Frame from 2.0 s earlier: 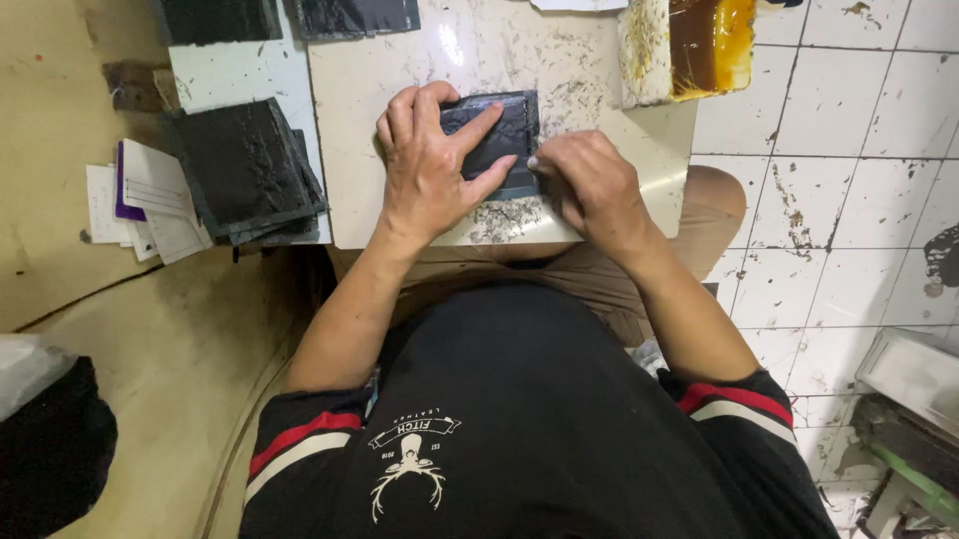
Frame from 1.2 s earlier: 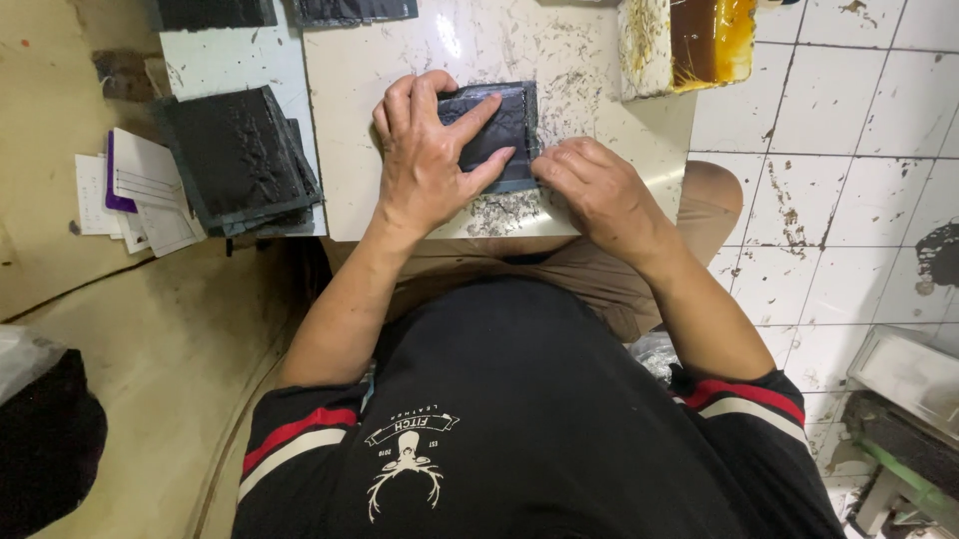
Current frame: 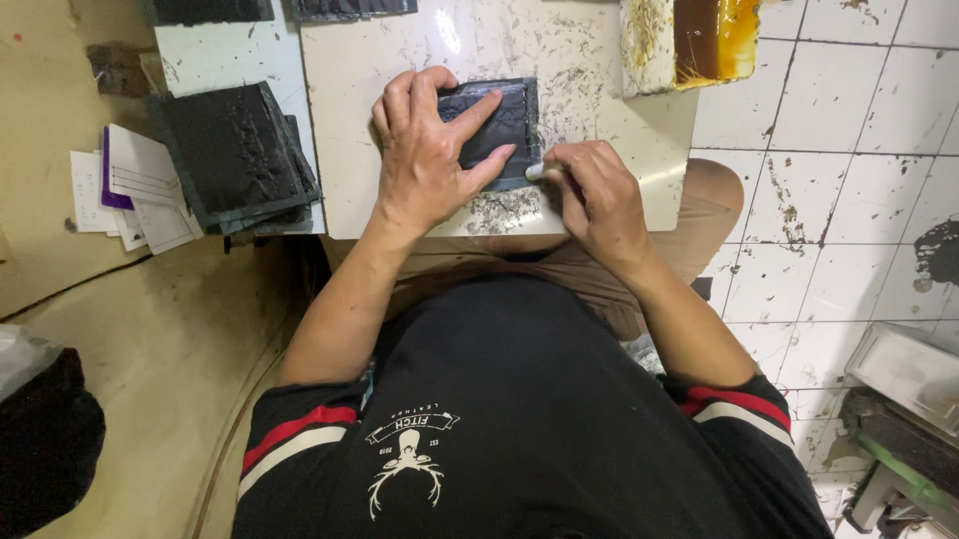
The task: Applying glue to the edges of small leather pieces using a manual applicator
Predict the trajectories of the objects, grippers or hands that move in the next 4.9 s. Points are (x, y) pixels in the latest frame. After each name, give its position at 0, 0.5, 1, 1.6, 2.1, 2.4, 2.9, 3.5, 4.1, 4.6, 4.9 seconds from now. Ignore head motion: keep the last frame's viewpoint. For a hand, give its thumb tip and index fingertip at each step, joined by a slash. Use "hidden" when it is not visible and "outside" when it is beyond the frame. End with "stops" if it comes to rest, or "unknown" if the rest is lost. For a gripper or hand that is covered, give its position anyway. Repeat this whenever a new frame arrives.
white glue applicator: (541, 171) (542, 169) (541, 173) (538, 171) (543, 174) (539, 174) (539, 170) (540, 113) (537, 163) (563, 160) (536, 167)
right hand: (551, 173)/(546, 155) (554, 178)/(550, 158) (554, 177)/(550, 163) (549, 175)/(548, 161) (557, 178)/(552, 161) (547, 184)/(543, 169) (547, 188)/(542, 163) (547, 113)/(548, 95) (548, 162)/(546, 149) (568, 160)/(564, 140) (547, 166)/(545, 148)

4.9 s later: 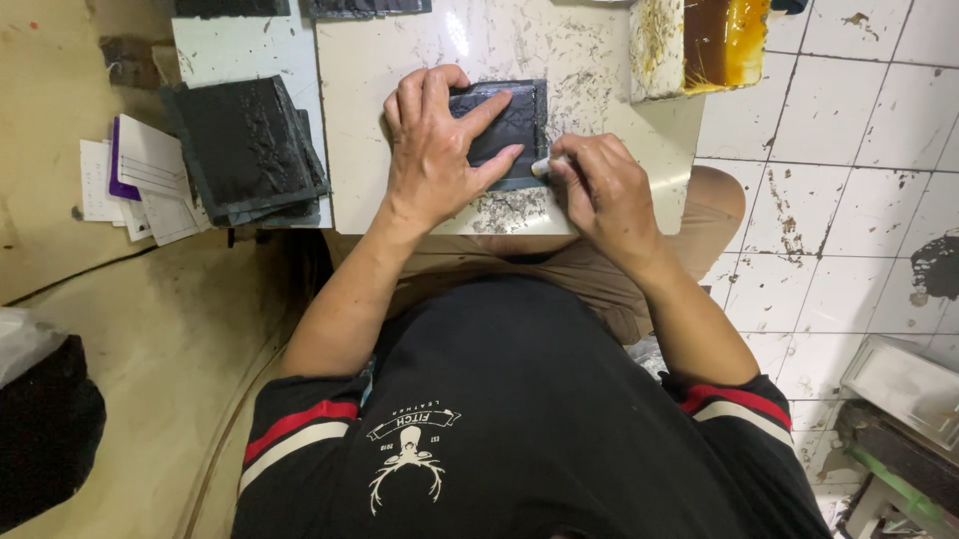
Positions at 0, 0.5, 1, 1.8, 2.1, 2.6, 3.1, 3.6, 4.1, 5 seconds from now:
black leather piece: (491, 136) (495, 138) (454, 134) outside outside outside hidden hidden hidden hidden
black leather piece: (244, 144) (244, 144) (244, 144) (244, 144) (244, 144) (244, 144) (244, 144) (244, 144) (249, 106) (267, 117)
white glue applicator: (545, 166) (554, 166) (588, 112) (514, 118) (522, 120) (526, 126) (588, 104) (588, 113) (701, 46) (733, 14)
left hand: (519, 146)/(508, 95) (519, 147)/(513, 71) (447, 124)/(441, 100) outside outside outside (506, 66)/(517, 24) (538, 209)/(542, 195) (285, 105)/(243, 32) (288, 125)/(216, 52)
right hand: (557, 166)/(555, 148) (564, 168)/(559, 152) (607, 118)/(608, 104) (530, 126)/(532, 110) (536, 128)/(538, 115) (538, 135)/(537, 120) (606, 113)/(609, 103) (611, 120)/(618, 107) (714, 51)/(726, 37) (742, 4)/(741, 8)

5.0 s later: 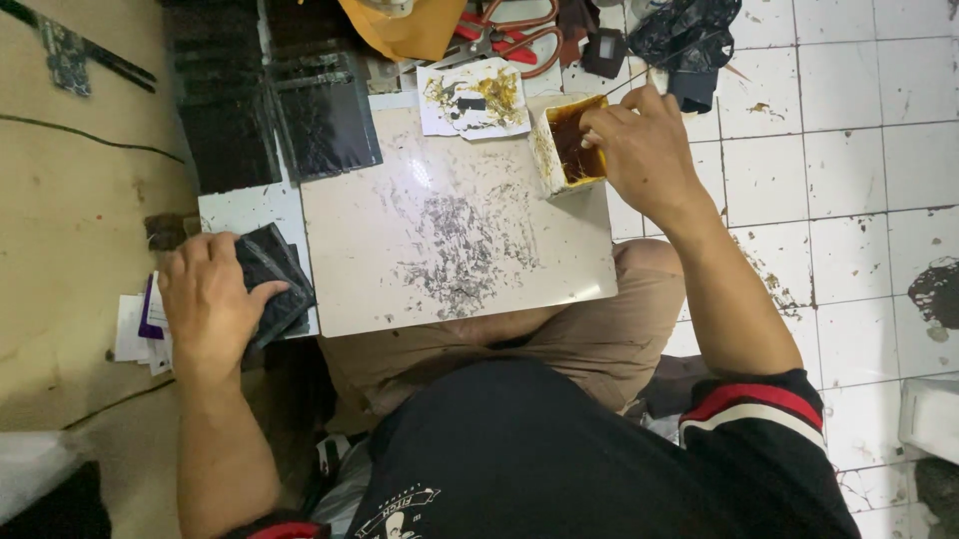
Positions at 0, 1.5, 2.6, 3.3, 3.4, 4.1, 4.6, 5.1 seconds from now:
black leather piece: (258, 284) (378, 259) (375, 249) (380, 256) stops
white glue applicator: (589, 141) (469, 204) (473, 262) (468, 212) (467, 198) (465, 216) (467, 200) (470, 230)
left hand: (283, 283)/(226, 245) (457, 256)/(435, 227) stops
right hand: (592, 134)/(593, 136) (476, 197)/(474, 192) (488, 272)/(473, 255) (470, 202)/(465, 197) (466, 194)/(461, 189) (476, 211)/(466, 200) (468, 197)/(459, 189) (484, 233)/(469, 214)

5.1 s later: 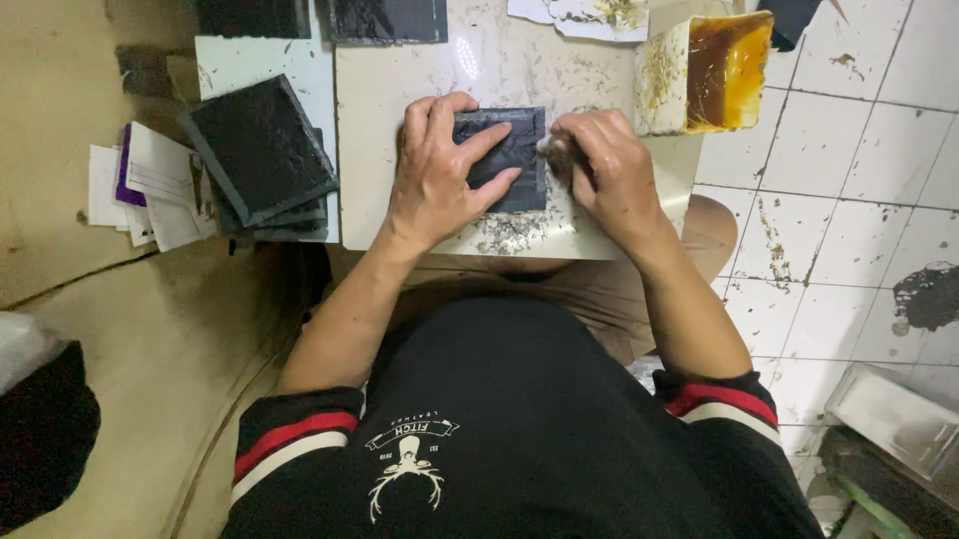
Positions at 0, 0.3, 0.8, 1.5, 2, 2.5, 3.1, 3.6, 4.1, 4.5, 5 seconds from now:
black leather piece: (493, 159) (491, 160) (491, 158) (492, 156) (493, 152) (494, 144) (493, 139) (493, 156) stops
white glue applicator: (550, 144) (554, 159) (544, 178) (544, 162) (567, 192) (713, 42) (700, 134) (569, 167) (549, 179) (541, 193) (543, 191)
left hand: (514, 169)/(507, 126) (513, 170)/(503, 127) (513, 167)/(506, 125) (512, 164)/(506, 122) (515, 162)/(507, 119) (514, 163)/(505, 109) (514, 166)/(507, 103) (516, 180)/(507, 117) (517, 184)/(507, 124) stops
right hand: (564, 152)/(558, 123) (562, 160)/(553, 142) (549, 199)/(542, 172) (552, 166)/(549, 149) (578, 203)/(569, 170) (719, 43)/(714, 29) (715, 126)/(697, 109) (586, 169)/(574, 154) (563, 185)/(556, 164) (554, 207)/(545, 185) (552, 205)/(547, 184)

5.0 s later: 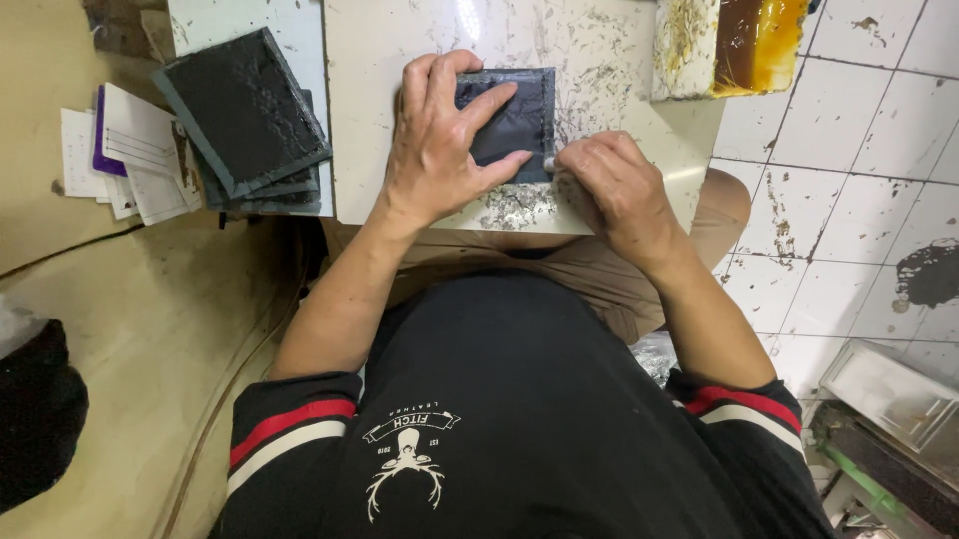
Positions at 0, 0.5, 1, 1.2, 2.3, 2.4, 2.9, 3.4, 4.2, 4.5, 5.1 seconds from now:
white glue applicator: (553, 162) (553, 153) (560, 160) (567, 161) (571, 152) (563, 162) (570, 162) (555, 162) (547, 169) (550, 157) (579, 74)
left hand: (522, 152)/(511, 87) (524, 151)/(512, 87) (524, 152)/(512, 86) (525, 151)/(512, 86) (525, 153)/(514, 86) (524, 153)/(513, 87) (523, 152)/(512, 86) (525, 153)/(511, 86) (523, 152)/(511, 85) (524, 149)/(509, 81) (517, 143)/(516, 66)
right hand: (562, 177)/(558, 154) (565, 164)/(562, 141) (570, 166)/(573, 150) (580, 161)/(579, 147) (580, 155)/(584, 137) (574, 164)/(579, 147) (582, 164)/(585, 148) (562, 176)/(563, 158) (556, 183)/(554, 167) (557, 166)/(558, 152) (580, 77)/(583, 61)

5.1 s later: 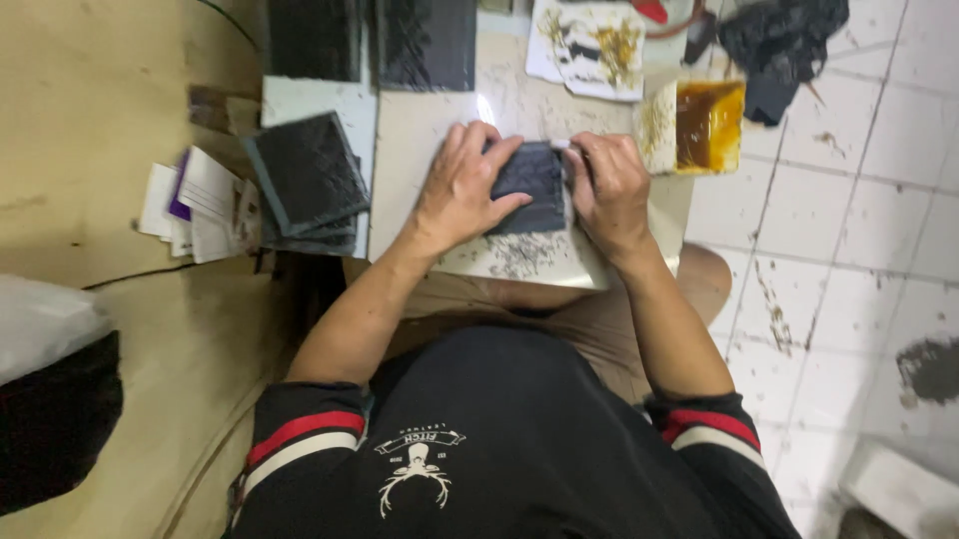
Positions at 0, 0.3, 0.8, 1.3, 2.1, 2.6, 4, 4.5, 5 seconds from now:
black leather piece: (515, 187) (440, 134) outside outside outside outside outside outside hidden
white glue applicator: (568, 145) (598, 104) (548, 120) (553, 128) (608, 127) (602, 134) (543, 147) (546, 145) (559, 173)
left hand: (520, 201)/(519, 141) (442, 102)/(437, 82) outside outside (579, 212)/(570, 139) (582, 312)/(595, 279) outside outside (437, 180)/(429, 158)
right hand: (569, 148)/(571, 136) (594, 112)/(601, 96) (556, 130)/(558, 114) (560, 135)/(562, 120) (621, 137)/(624, 125) (610, 145)/(615, 130) (555, 158)/(557, 145) (558, 155)/(559, 144) (566, 175)/(571, 165)

